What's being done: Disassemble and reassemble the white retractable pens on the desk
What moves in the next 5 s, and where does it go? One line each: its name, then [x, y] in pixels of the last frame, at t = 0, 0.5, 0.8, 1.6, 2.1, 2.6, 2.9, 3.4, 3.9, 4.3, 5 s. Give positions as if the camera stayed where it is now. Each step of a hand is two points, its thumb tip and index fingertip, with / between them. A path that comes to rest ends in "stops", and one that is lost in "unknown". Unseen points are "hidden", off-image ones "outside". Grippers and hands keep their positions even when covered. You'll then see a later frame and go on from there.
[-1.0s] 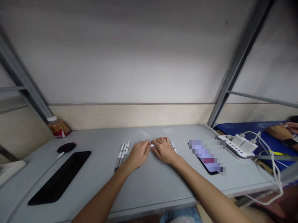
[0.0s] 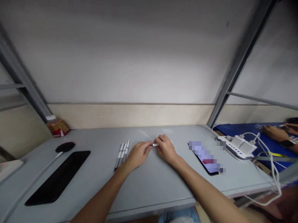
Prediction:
white retractable pen with gray grip: [153, 145] [150, 139] [154, 143] [154, 145] [154, 146] [154, 146] [153, 145] [152, 143] stops
left hand: [151, 146]/[153, 147] [146, 142]/[150, 141] [149, 145]/[152, 145] [151, 146]/[151, 149] [152, 147]/[152, 150] [151, 147]/[152, 149] [150, 146]/[151, 149] [147, 144]/[148, 146] stops
right hand: [160, 145]/[155, 144] [163, 136]/[161, 134] [160, 143]/[156, 141] [156, 147]/[154, 145] [155, 147]/[153, 146] [156, 148]/[153, 144] [157, 146]/[155, 146] [160, 145]/[158, 144] [159, 142]/[158, 141] stops

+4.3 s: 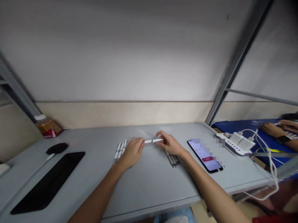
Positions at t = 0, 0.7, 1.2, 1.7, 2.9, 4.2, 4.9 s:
white retractable pen with gray grip: [149, 141] [150, 141] [150, 142] [149, 144] [148, 146] [167, 141] [165, 142]
left hand: [145, 144]/[147, 145] [145, 144]/[147, 145] [145, 144]/[147, 146] [143, 144]/[144, 149] [143, 146]/[141, 152] [125, 141]/[125, 141] [129, 144]/[129, 143]
right hand: [157, 142]/[157, 140] [157, 144]/[156, 140] [158, 141]/[157, 144] [156, 142]/[158, 149] [154, 146]/[153, 148] [165, 131]/[164, 126] [163, 132]/[160, 128]

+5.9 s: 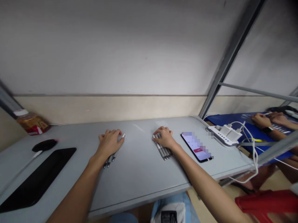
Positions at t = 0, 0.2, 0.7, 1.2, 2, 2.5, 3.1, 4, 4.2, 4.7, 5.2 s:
white retractable pen with gray grip: [159, 147] [159, 147] [160, 149] [160, 150] [160, 150] [160, 150] [160, 150] [160, 150] [163, 158] [161, 156] [160, 154]
white retractable pen with gray grip: [119, 147] [119, 147] [121, 142] [137, 139] [142, 132] [142, 134] [143, 134] [146, 141] [146, 141] [142, 133] [142, 134]
left hand: [123, 138]/[121, 137] [124, 139]/[121, 139] [125, 141]/[124, 140] [140, 138]/[141, 136] [139, 137]/[141, 138] [139, 138]/[140, 140] [138, 138]/[140, 142] [140, 143]/[139, 147] [141, 145]/[142, 147] [136, 138]/[136, 139] [137, 138]/[137, 140]
right hand: [154, 139]/[154, 136] [154, 140]/[154, 136] [155, 141]/[154, 136] [153, 134]/[152, 129] [153, 128]/[154, 138] [151, 132]/[152, 141] [151, 132]/[152, 142] [148, 146]/[148, 147] [147, 147]/[146, 148] [156, 148]/[154, 136] [156, 152]/[154, 138]

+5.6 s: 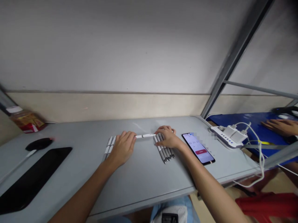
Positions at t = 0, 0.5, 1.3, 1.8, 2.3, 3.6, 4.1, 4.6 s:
white retractable pen with gray grip: [141, 136] [145, 144] [143, 144] [144, 143] [144, 142] [143, 141] [143, 140] [145, 135]
left hand: [137, 139]/[137, 141] [142, 145]/[143, 147] [140, 144]/[140, 149] [141, 144]/[142, 146] [142, 143]/[143, 144] [142, 143]/[142, 145] [143, 142]/[145, 146] [140, 139]/[144, 137]
right hand: [156, 145]/[156, 135] [147, 154]/[146, 149] [145, 146]/[147, 144] [149, 143]/[146, 142] [148, 142]/[144, 141] [147, 142]/[143, 141] [149, 140]/[144, 142] [153, 132]/[149, 131]

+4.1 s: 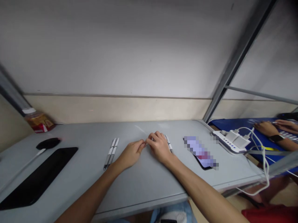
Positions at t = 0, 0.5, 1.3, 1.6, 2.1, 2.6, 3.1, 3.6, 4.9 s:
left hand: [145, 144]/[147, 148] [142, 141]/[147, 139] [143, 142]/[146, 141] [144, 143]/[145, 147] [144, 144]/[144, 147] [144, 144]/[144, 146] [144, 144]/[144, 147] [143, 144]/[144, 147] [141, 142]/[146, 141]
right hand: [151, 142]/[146, 144] [156, 135]/[151, 133] [153, 139]/[150, 138] [149, 142]/[145, 142] [149, 143]/[146, 142] [149, 143]/[145, 141] [148, 144]/[146, 142] [147, 144]/[147, 143] [154, 141]/[150, 139]

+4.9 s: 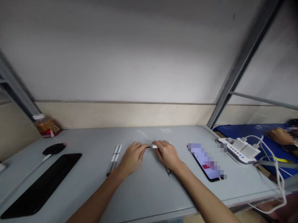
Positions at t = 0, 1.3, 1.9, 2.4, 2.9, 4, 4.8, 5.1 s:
left hand: [144, 149]/[150, 148] [143, 150]/[147, 149] [146, 151]/[146, 153] [147, 153]/[147, 156] [146, 151]/[146, 154] stops
right hand: [157, 148]/[153, 146] [155, 148]/[156, 145] [154, 151]/[152, 149] [151, 152]/[151, 154] [153, 150]/[152, 150] [154, 150]/[153, 146] [156, 149]/[155, 145] [157, 146]/[157, 149]

